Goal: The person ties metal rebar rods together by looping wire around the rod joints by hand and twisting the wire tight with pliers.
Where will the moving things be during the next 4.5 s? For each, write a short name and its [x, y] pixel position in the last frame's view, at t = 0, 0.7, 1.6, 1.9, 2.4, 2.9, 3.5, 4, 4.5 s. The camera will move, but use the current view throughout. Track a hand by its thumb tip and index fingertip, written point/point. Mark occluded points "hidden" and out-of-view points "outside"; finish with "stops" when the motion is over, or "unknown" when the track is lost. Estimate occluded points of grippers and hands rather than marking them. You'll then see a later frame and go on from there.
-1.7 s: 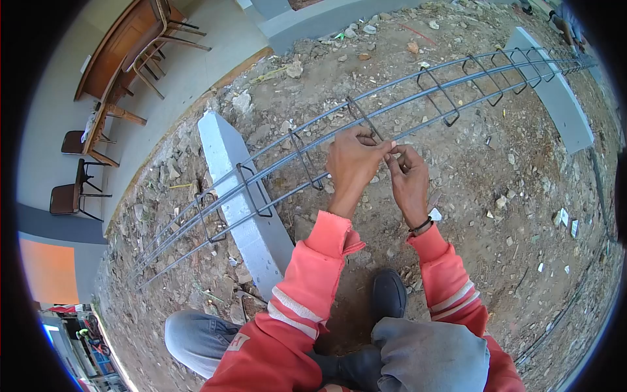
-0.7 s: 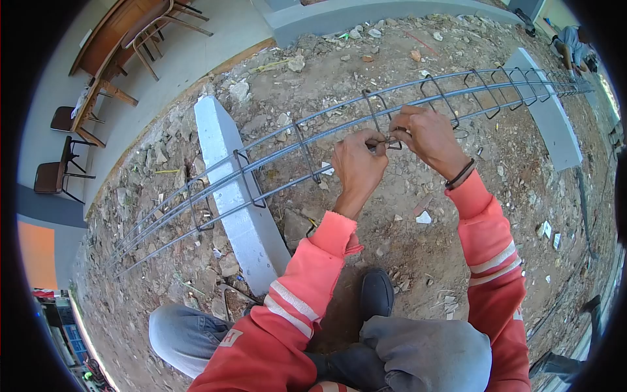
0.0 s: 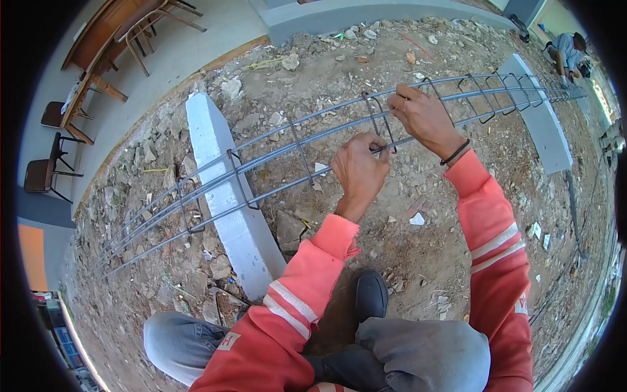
short piece of tie wire: [386, 132] [395, 148] [391, 157] [388, 166] [389, 151] stops
left hand: [386, 152]/[379, 145] [387, 151]/[380, 144] [383, 154]/[381, 150] [376, 164]/[385, 153] [382, 156]/[380, 143] [387, 132]/[382, 136] [392, 130]/[384, 134] [384, 117]/[377, 126] [215, 296]/[214, 292]
right hand: [395, 113]/[395, 106] [410, 157]/[410, 145] [402, 165]/[404, 161] [389, 187]/[393, 184] [405, 148]/[408, 152] [408, 167]/[390, 171] [286, 261]/[277, 244] [309, 344]/[297, 337] [318, 307]/[323, 301]

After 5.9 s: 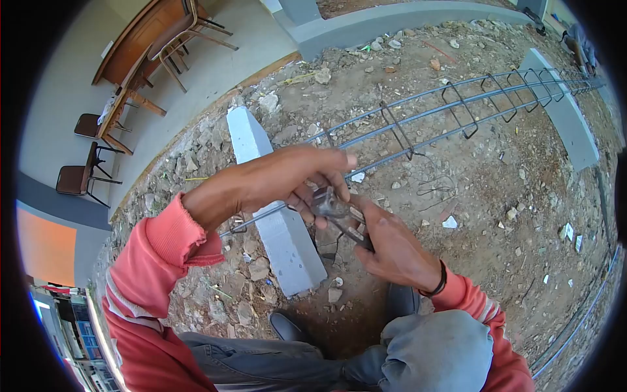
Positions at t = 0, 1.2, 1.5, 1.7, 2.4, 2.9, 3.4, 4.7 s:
long steel pincer pliers: [339, 216] [442, 164] [438, 161] [438, 161] [432, 185] [423, 180] [431, 202] [432, 185]
left hand: [352, 166]/[340, 195] [410, 137]/[413, 145] [413, 136]/[415, 144] [413, 137]/[415, 144] [413, 140]/[410, 152] [416, 140]/[409, 145] [419, 140]/[413, 146] [413, 138]/[408, 149]
right hand: [359, 247]/[355, 204] [461, 177]/[453, 148] [460, 174]/[451, 144] [460, 174]/[452, 143] [438, 200]/[440, 185] [440, 203]/[449, 188] [433, 227]/[431, 213] [441, 215]/[448, 200]

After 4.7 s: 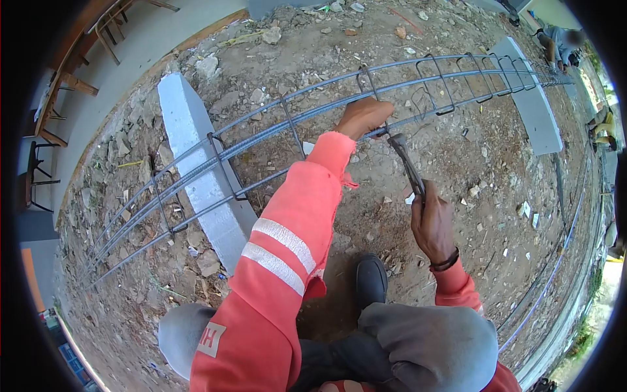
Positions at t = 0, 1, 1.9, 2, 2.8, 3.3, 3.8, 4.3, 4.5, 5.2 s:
long steel pincer pliers: [409, 169] [396, 167] [423, 183] [451, 171] [421, 202] [426, 156] [416, 160] [413, 156] [412, 157] [399, 169]
left hand: [385, 112]/[377, 123] [384, 110]/[374, 120] [388, 109]/[378, 121] [390, 110]/[381, 122] [380, 103]/[374, 110] [380, 102]/[379, 111] [380, 103]/[378, 114] [381, 104]/[376, 114] [381, 103]/[379, 116] [381, 105]/[378, 121]
right hand: [416, 199]/[423, 183] [411, 208]/[418, 177] [408, 221]/[403, 208] [426, 206]/[422, 187] [412, 220]/[408, 201] [444, 185]/[429, 176] [430, 178]/[426, 172] [427, 178]/[423, 171] [423, 176]/[421, 173] [393, 194]/[405, 183]

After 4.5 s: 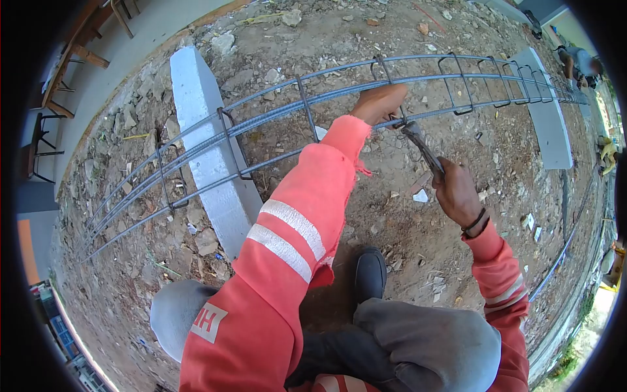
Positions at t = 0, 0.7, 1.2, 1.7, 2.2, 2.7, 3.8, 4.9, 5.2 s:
long steel pincer pliers: [426, 153] [412, 163] [423, 166] [413, 173] [418, 168] [415, 180] [390, 220] [410, 223] [410, 223]
bunch of thin tie wires: hidden hidden hidden hidden hidden hidden [355, 196] [392, 174] [415, 195]
left hand: [401, 95]/[397, 108] [400, 96]/[395, 112] [401, 90]/[395, 103] [400, 95]/[393, 110] [399, 92]/[396, 106] [401, 91]/[396, 103] [353, 183]/[343, 190] [382, 181]/[360, 190] [401, 199]/[397, 212]
right hand: [436, 173]/[434, 170] [403, 188]/[416, 178] [427, 201]/[437, 192] [429, 217]/[414, 230] [414, 204]/[420, 202] [417, 212]/[411, 205] [408, 251]/[377, 226] [410, 161]/[402, 166] [451, 151]/[437, 157]

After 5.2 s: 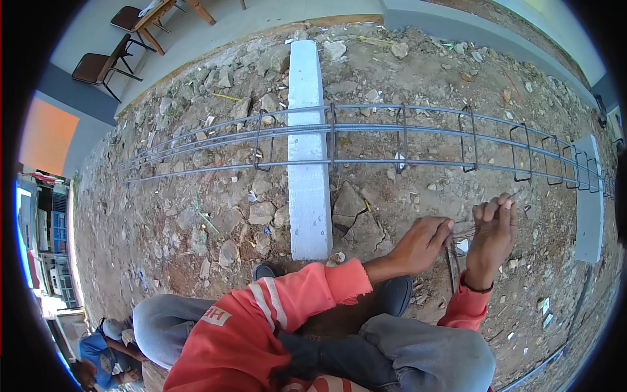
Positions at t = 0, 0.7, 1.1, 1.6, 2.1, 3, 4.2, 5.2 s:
bunch of thin tie wires: [468, 227] [442, 210] [441, 217] [426, 243] [374, 245] [404, 200] [400, 182] [408, 172]
left hand: [456, 227]/[448, 240] [442, 178]/[458, 197] [444, 172]/[456, 195] [373, 111]/[367, 109] [269, 106]/[267, 113] [382, 142]/[372, 136] [410, 160]/[397, 151] [410, 161]/[399, 152]
right hand: [504, 199]/[493, 201] [422, 221]/[415, 209] [448, 207]/[435, 207] [430, 216]/[417, 220] [378, 241]/[370, 245] [403, 195]/[401, 193] [406, 186]/[401, 186] [407, 173]/[404, 179]

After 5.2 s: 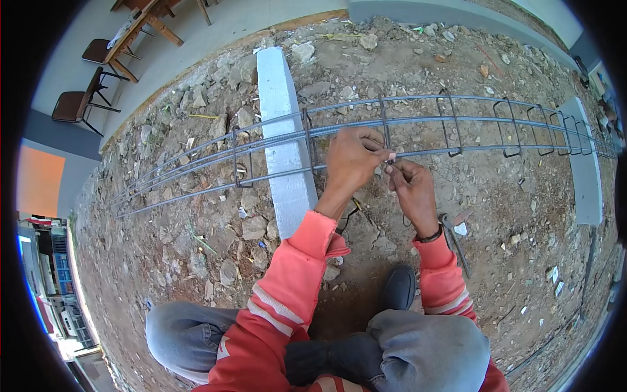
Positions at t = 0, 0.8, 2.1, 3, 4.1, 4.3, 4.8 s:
bunch of thin tie wires: [391, 167] [391, 154] [405, 144] [399, 159] [392, 174] [413, 184] [398, 173]
left hand: [391, 156]/[379, 148] [386, 157]/[384, 150] [390, 160]/[385, 156] [391, 161]/[383, 156] [386, 177]/[389, 163] [395, 172]/[392, 159] [398, 141]/[374, 148]
right hand: [390, 168]/[388, 175] [403, 151]/[406, 150] [415, 136]/[414, 135] [413, 166]/[406, 154] [398, 173]/[403, 174] [412, 162]/[414, 161] [405, 176]/[410, 168]

